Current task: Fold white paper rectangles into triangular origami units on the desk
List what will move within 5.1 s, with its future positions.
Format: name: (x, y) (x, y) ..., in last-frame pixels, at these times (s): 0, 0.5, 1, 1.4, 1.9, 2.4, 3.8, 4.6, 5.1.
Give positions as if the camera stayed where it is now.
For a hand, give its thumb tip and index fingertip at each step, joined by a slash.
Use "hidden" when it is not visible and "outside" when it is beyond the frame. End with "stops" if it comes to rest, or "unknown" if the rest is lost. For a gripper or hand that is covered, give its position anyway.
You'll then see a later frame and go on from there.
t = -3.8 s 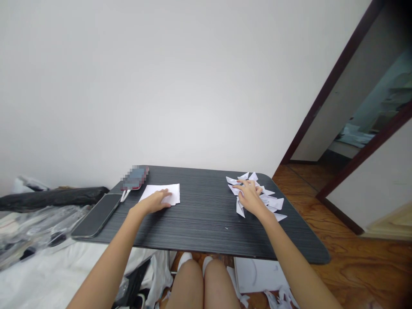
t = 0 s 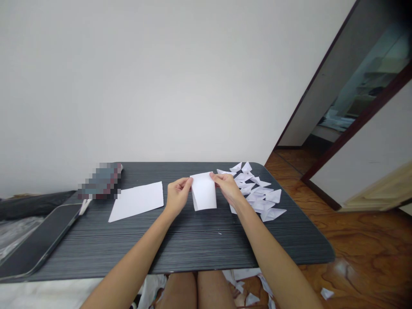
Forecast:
white paper sheet: (204, 191) (198, 187) (187, 179) (195, 181) (198, 194) (201, 188) (203, 189) (203, 182) (204, 191)
left hand: (193, 180)/(195, 182) (186, 176)/(188, 178) (173, 171)/(175, 172) (180, 175)/(181, 173) (192, 184)/(194, 186) (196, 187)/(199, 184) (194, 179)/(195, 188) (198, 184)/(202, 184) (197, 185)/(198, 181)
right hand: (209, 175)/(208, 182) (204, 185)/(203, 190) (202, 195)/(202, 198) (205, 183)/(204, 187) (203, 185)/(200, 188) (206, 181)/(203, 182) (213, 186)/(203, 188) (217, 183)/(207, 186) (205, 180)/(200, 181)

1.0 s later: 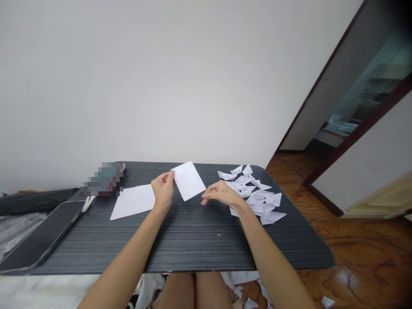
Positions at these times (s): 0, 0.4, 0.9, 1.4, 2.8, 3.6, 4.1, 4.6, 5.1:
white paper sheet: (189, 180) (197, 182) (200, 195) (202, 189) (204, 190) (204, 183) (206, 192) (205, 191) (203, 189)
left hand: (175, 172)/(177, 173) (182, 175)/(183, 174) (193, 185)/(195, 187) (198, 188)/(201, 185) (196, 180)/(197, 189) (200, 185)/(203, 185) (199, 186)/(199, 182) (198, 185)/(200, 185) (195, 183)/(197, 185)
right hand: (203, 196)/(203, 199) (206, 184)/(206, 188) (205, 186)/(202, 189) (208, 183)/(205, 183) (214, 187)/(204, 189) (218, 184)/(208, 188) (207, 181)/(202, 183) (208, 181)/(203, 180) (207, 181)/(205, 189)

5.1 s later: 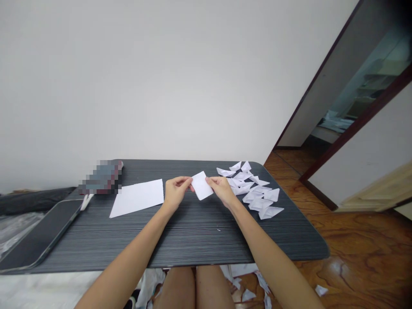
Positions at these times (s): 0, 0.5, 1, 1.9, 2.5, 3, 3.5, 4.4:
white paper sheet: (202, 185) (194, 198) (193, 187) (202, 180) (202, 181) (203, 186) (205, 188) (206, 181)
left hand: (193, 180)/(195, 182) (194, 182)/(193, 191) (183, 174)/(184, 184) (193, 182)/(195, 181) (195, 183)/(195, 182) (198, 186)/(199, 184) (200, 188)/(202, 189) (196, 188)/(203, 184)
right hand: (205, 178)/(203, 186) (197, 190)/(197, 198) (201, 182)/(200, 186) (207, 178)/(207, 169) (205, 180)/(207, 183) (204, 181)/(208, 185) (203, 183)/(208, 185) (208, 181)/(205, 181)

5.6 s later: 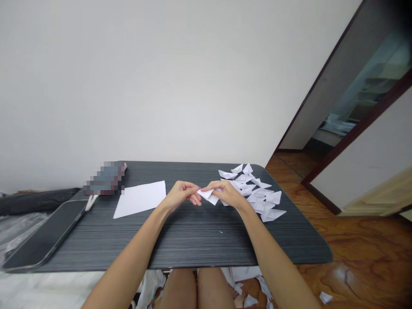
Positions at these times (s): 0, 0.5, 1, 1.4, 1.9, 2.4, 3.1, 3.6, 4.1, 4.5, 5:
white paper sheet: (209, 196) (209, 196) (209, 197) (206, 199) (203, 188) (203, 189) (203, 188) (198, 204) (204, 201) (201, 199) (198, 195)
left hand: (201, 188)/(202, 192) (202, 190)/(203, 194) (203, 192)/(203, 198) (204, 193)/(199, 203) (196, 182)/(199, 178) (196, 182)/(198, 181) (196, 182)/(195, 182) (200, 195)/(199, 195) unknown
right hand: (209, 192)/(200, 190) (209, 186)/(203, 187) (207, 190)/(204, 192) (206, 190)/(202, 194) (205, 183)/(202, 182) (203, 186)/(200, 184) (203, 185)/(203, 183) (203, 196)/(201, 194) (203, 206)/(201, 201) (203, 197)/(202, 200) (204, 202)/(199, 202)

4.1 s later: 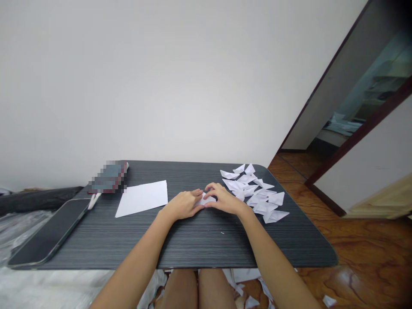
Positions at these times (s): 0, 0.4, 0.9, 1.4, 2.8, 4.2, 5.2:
white paper sheet: (205, 201) (203, 199) (200, 195) (201, 195) (200, 197) (200, 193) (204, 191)
right hand: (205, 206)/(203, 201) (205, 197)/(203, 200) (205, 202)/(201, 202) (205, 200)/(201, 202) (208, 199)/(207, 196) (213, 193)/(206, 189) (211, 193)/(208, 188)

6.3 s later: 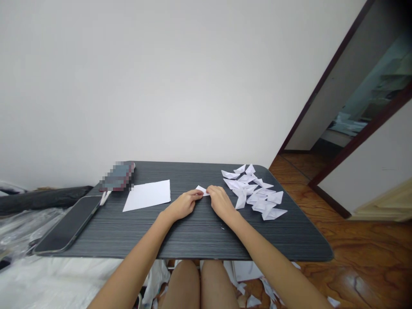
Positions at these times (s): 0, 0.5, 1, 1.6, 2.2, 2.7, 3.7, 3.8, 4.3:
white paper sheet: (202, 191) (199, 192) (203, 181) (206, 186) (208, 187) (208, 184) (198, 179) (200, 181) (209, 179)
left hand: (196, 200)/(206, 198) (193, 201)/(193, 199) (203, 183)/(202, 188) (202, 184)/(204, 182) (206, 186)/(210, 182) (204, 183)/(207, 178) (202, 183)/(202, 179) (201, 184)/(203, 178) (199, 182)/(204, 176)
right hand: (214, 196)/(206, 194) (214, 200)/(206, 192) (205, 182)/(206, 183) (210, 184)/(204, 180) (210, 182)/(209, 189) (212, 181)/(207, 177) (207, 184)/(204, 180) (206, 185)/(203, 180) (209, 180)/(213, 174)

